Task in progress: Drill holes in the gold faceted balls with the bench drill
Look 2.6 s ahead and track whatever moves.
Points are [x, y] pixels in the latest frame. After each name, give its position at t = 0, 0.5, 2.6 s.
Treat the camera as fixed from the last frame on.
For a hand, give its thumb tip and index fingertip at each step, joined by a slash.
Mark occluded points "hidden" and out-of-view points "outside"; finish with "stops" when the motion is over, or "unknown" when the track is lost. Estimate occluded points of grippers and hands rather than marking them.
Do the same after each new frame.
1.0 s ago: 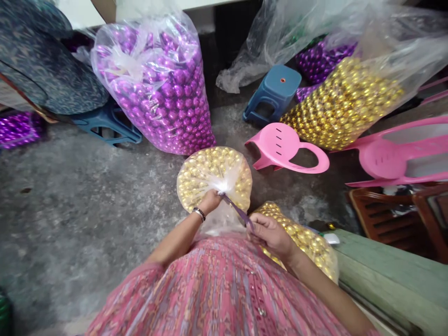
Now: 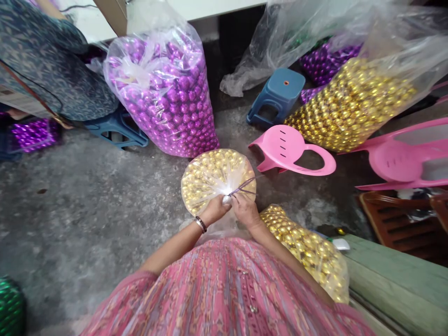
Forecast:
left hand: [229, 205]/[230, 200] [230, 204]/[232, 203] [222, 193]/[224, 192]
right hand: [232, 197]/[231, 194] [230, 197]/[234, 199] [239, 179]/[234, 181]

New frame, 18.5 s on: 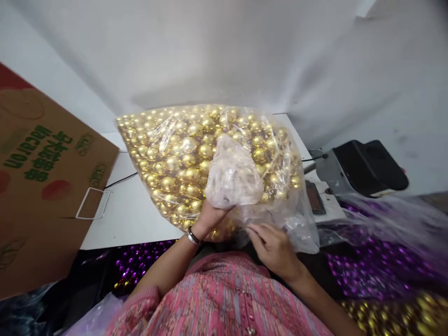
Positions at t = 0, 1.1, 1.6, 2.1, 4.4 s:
purple tie string: hidden hidden hidden [220, 217] [231, 212]
right hand: [249, 227]/[243, 226] [195, 228]/[199, 230] [210, 226]/[219, 224] [219, 220]/[217, 225] [248, 208]/[243, 204]

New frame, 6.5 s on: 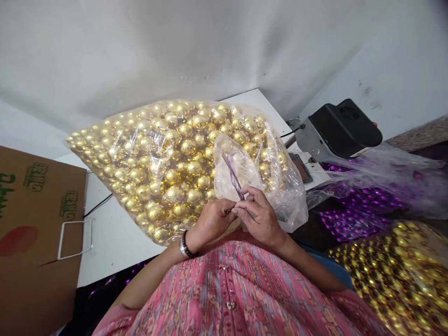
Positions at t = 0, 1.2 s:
right hand: [237, 210]/[234, 207] [246, 205]/[236, 202]

